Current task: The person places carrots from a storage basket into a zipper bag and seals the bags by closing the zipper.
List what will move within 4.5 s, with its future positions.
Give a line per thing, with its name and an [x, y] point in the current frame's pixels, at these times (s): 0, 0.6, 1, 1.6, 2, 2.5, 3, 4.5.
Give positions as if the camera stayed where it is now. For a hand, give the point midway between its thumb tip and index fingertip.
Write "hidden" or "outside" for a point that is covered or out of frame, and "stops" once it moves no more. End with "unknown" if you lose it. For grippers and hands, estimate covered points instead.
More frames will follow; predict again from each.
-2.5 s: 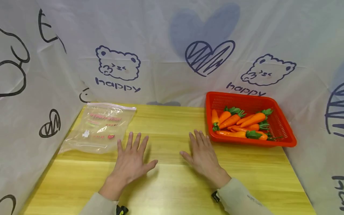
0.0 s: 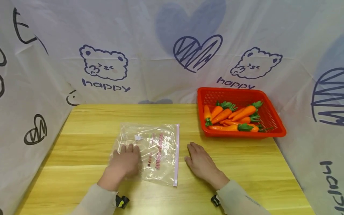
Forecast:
clear zipper bag: [147, 152] [145, 152] [141, 151] [167, 134] [171, 130] [161, 131] [165, 135] [168, 146]
left hand: [140, 153] [175, 148] [170, 147] [160, 121] [145, 125] [135, 127] [143, 116] [148, 129]
right hand: [185, 149] [188, 150] [187, 150] [182, 127] [186, 116] [185, 117] [189, 117] [194, 124]

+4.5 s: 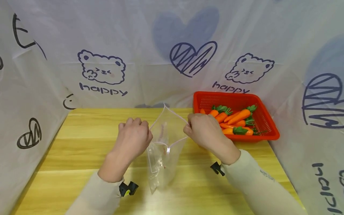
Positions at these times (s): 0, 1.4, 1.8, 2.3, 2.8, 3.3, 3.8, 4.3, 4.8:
orange carrot with green leaves: [241, 115] [241, 115] [241, 115] [241, 115] [236, 117] [236, 117] [225, 116] [222, 116] [223, 109]
left hand: [145, 132] [151, 136] [153, 137] [151, 136] [150, 137] stops
right hand: [190, 127] [184, 130] [197, 123] [224, 122] [238, 112] [239, 112] [230, 119] [226, 118] [225, 114]

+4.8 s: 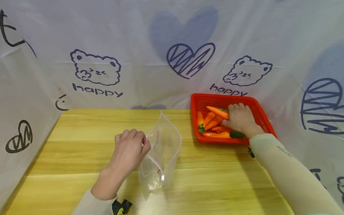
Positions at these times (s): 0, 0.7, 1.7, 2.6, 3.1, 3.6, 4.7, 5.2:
clear zipper bag: [159, 155] [157, 154] [161, 153] [165, 164] [161, 160] [160, 154] [162, 148] [162, 148]
orange carrot with green leaves: [220, 113] [209, 113] [164, 137] [163, 148] [162, 143] [154, 159] [158, 150] [158, 151]
left hand: [144, 142] [143, 141] [146, 140] [160, 142] [158, 136] [150, 133] [140, 141] [140, 143]
right hand: [223, 117] [215, 116] [192, 132] [172, 137] [168, 142] [184, 135] [182, 135] [184, 130]

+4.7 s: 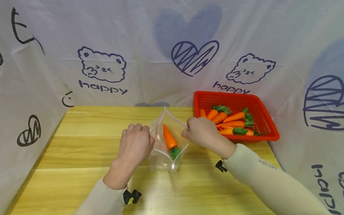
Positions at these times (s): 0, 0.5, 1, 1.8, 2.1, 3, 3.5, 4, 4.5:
light orange carrot with green leaves: [227, 131] [227, 131] [227, 131] [222, 126] [227, 119] [225, 118] [224, 109] [212, 107] hidden
right hand: [187, 131] [188, 126] [216, 125] [224, 126] [231, 122] [228, 118] [226, 115] [218, 116] [205, 124]

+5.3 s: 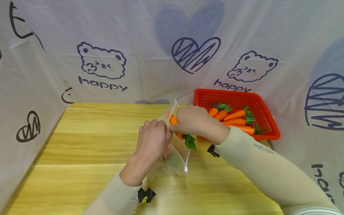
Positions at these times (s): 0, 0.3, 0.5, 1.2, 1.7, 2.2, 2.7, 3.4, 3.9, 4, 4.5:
clear zipper bag: [172, 149] [169, 148] [169, 148] [166, 143] [164, 142] stops
orange carrot with green leaves: [167, 153] [166, 152] [165, 152] [161, 152] [159, 150] [159, 151] hidden hidden hidden hidden hidden
light orange carrot with green leaves: [177, 127] [173, 129] [171, 132] [167, 142] [164, 141] stops
orange carrot with green leaves: [245, 130] [245, 130] [245, 130] [245, 130] [245, 130] [245, 130] [245, 130] [245, 130] [245, 130] [234, 127] [231, 124]
left hand: [165, 131] [163, 131] [161, 131] [152, 132] [149, 131] [148, 136] stops
right hand: [176, 128] [173, 130] [172, 131] [188, 129] [185, 128] [184, 129] [184, 127] [230, 114] [240, 125] [240, 127] [237, 128]

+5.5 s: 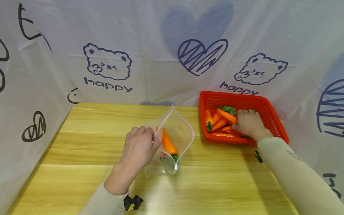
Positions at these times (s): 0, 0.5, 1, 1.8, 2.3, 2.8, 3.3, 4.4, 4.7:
clear zipper bag: [170, 143] [170, 143] [169, 144] [169, 143] [170, 145] [170, 149] [166, 147] [173, 135] [172, 135]
light orange carrot with green leaves: [169, 145] [169, 145] [168, 144] [167, 144] [169, 145] [170, 149] hidden [177, 142] [176, 141]
orange carrot with green leaves: [230, 117] [229, 113] [223, 111] [198, 124] [181, 132] [176, 137] [164, 145] [171, 130] [167, 127]
left hand: [153, 140] [154, 140] [152, 139] [152, 138] [157, 137] [161, 135] [156, 135] [150, 136] [152, 135]
right hand: [231, 120] [231, 117] [227, 116] [206, 128] [184, 136] [173, 133] [187, 133] [191, 122] [191, 123]

